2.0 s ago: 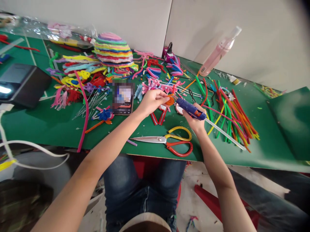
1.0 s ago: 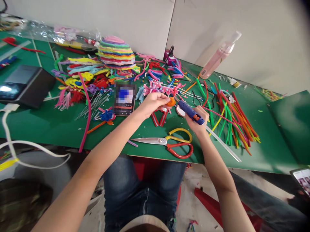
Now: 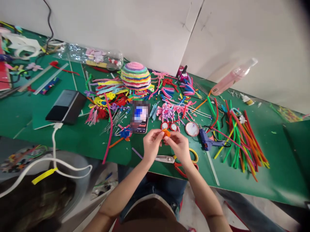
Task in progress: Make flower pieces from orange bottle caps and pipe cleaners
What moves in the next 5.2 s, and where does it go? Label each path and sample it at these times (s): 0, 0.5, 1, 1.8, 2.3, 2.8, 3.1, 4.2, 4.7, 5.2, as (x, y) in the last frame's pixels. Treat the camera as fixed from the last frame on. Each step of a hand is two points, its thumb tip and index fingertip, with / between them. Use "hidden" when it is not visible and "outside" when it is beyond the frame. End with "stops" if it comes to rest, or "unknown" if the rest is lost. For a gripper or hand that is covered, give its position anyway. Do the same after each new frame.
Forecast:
round orange coiled flower piece: (166, 133) (172, 124) (176, 123) (175, 124) (174, 124) (175, 124) (174, 124) stops
left hand: (164, 132)/(162, 133) (135, 119)/(140, 114) (173, 120)/(174, 119) (173, 123)/(173, 122) (172, 124)/(172, 122) (173, 125)/(173, 123) (173, 126)/(172, 124) stops
right hand: (164, 138)/(165, 136) (172, 126)/(174, 127) (178, 124)/(178, 126) (177, 124)/(176, 128) (177, 125)/(175, 129) (175, 125)/(175, 130) (174, 126)/(173, 127) (173, 128)/(173, 126) stops

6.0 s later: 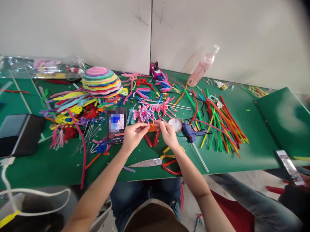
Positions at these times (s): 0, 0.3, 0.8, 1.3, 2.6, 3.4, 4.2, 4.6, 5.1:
round orange coiled flower piece: (152, 128) (152, 127) (154, 128) (152, 129) (153, 126) (152, 128) (157, 142) (156, 143) (156, 145)
long orange pipe cleaner: hidden hidden hidden hidden hidden hidden (220, 115) (226, 110) (227, 105)
left hand: (150, 127)/(150, 126) (151, 128)/(150, 127) (151, 129)/(153, 126) (152, 129)/(152, 126) (154, 130)/(153, 129) (150, 129)/(150, 129) (159, 139)/(158, 137) (159, 141)/(158, 139) (159, 142)/(157, 139)
right hand: (160, 122)/(152, 124) (153, 127)/(151, 127) (155, 129)/(151, 128) (154, 129)/(151, 128) (155, 128)/(159, 125) (154, 129)/(151, 127) (225, 123)/(226, 121) (228, 121)/(227, 120) (240, 114)/(240, 113)

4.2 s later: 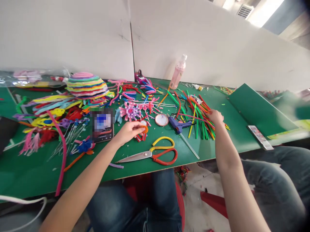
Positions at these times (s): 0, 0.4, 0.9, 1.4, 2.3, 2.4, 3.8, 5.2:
round orange coiled flower piece: (144, 130) (144, 131) (144, 132) (146, 137) (143, 139) (141, 140) (140, 138) (140, 138)
long orange pipe cleaner: (201, 108) (205, 103) (204, 97) (203, 93) (176, 106) (166, 105) (170, 127) (164, 112)
left hand: (146, 128)/(146, 129) (147, 131)/(147, 131) (147, 131)/(145, 130) (148, 137)/(148, 135) (146, 138)/(148, 138) (146, 138)/(148, 139) (136, 115)/(137, 117) (141, 114)/(142, 112)
right hand: (207, 115)/(208, 113) (209, 113)/(208, 112) (215, 103)/(215, 103) (214, 99)/(216, 98) (171, 103)/(167, 103) (171, 104)/(167, 105) (147, 126)/(144, 124) (153, 117)/(151, 120)

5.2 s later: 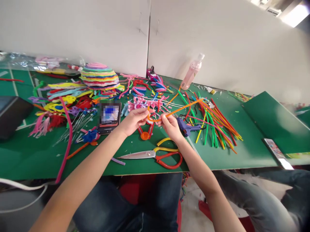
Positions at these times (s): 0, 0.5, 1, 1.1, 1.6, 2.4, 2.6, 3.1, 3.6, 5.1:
long orange pipe cleaner: (174, 111) (177, 109) (186, 111) (185, 112) (177, 112) (184, 92) (175, 90) (197, 87) (187, 90) (197, 85)
right hand: (162, 115)/(159, 119) (162, 114)/(160, 118) (167, 112)/(166, 113) (167, 112)/(167, 113) (161, 116)/(161, 116) (161, 119)/(159, 119) (160, 120)/(159, 120) (164, 116)/(164, 120) (162, 117)/(163, 120) (158, 117)/(159, 121)

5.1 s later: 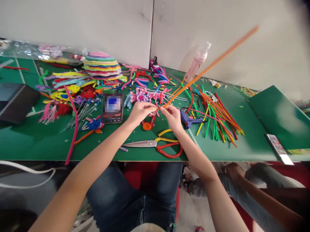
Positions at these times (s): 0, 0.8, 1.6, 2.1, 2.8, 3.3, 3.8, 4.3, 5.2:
long orange pipe cleaner: (201, 75) (194, 67) (158, 60) (200, 104) (196, 110) (195, 103) (192, 109) (188, 109) (194, 105)
left hand: (158, 108)/(158, 110) (160, 111)/(161, 110) (157, 115)/(156, 118) (158, 104)/(158, 107) (158, 105)/(157, 106) (158, 112)/(158, 114) (157, 105)/(158, 105) (159, 103)/(158, 106) (160, 105)/(160, 105)
right hand: (160, 108)/(161, 112) (162, 106)/(164, 112) (158, 111)/(159, 116) (160, 108)/(160, 111) (159, 108)/(160, 110) (161, 108)/(160, 111) (165, 105)/(164, 108) (161, 106)/(159, 108) (165, 104)/(163, 110)

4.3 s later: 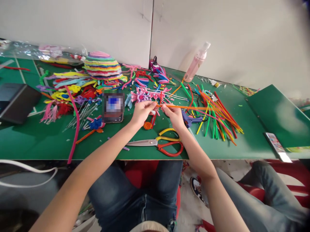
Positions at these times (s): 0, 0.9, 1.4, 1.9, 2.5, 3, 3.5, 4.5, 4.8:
long orange pipe cleaner: (189, 108) (194, 104) (184, 116) (183, 81) (193, 94) (184, 107) (188, 100) (184, 109) (189, 97)
left hand: (160, 103)/(158, 105) (161, 104)/(161, 105) (157, 102)/(155, 103) (158, 111)/(157, 115) (158, 108)/(157, 112) (160, 105)/(159, 106) (159, 108)/(157, 112) (161, 104)/(160, 106) (161, 109)/(159, 113)

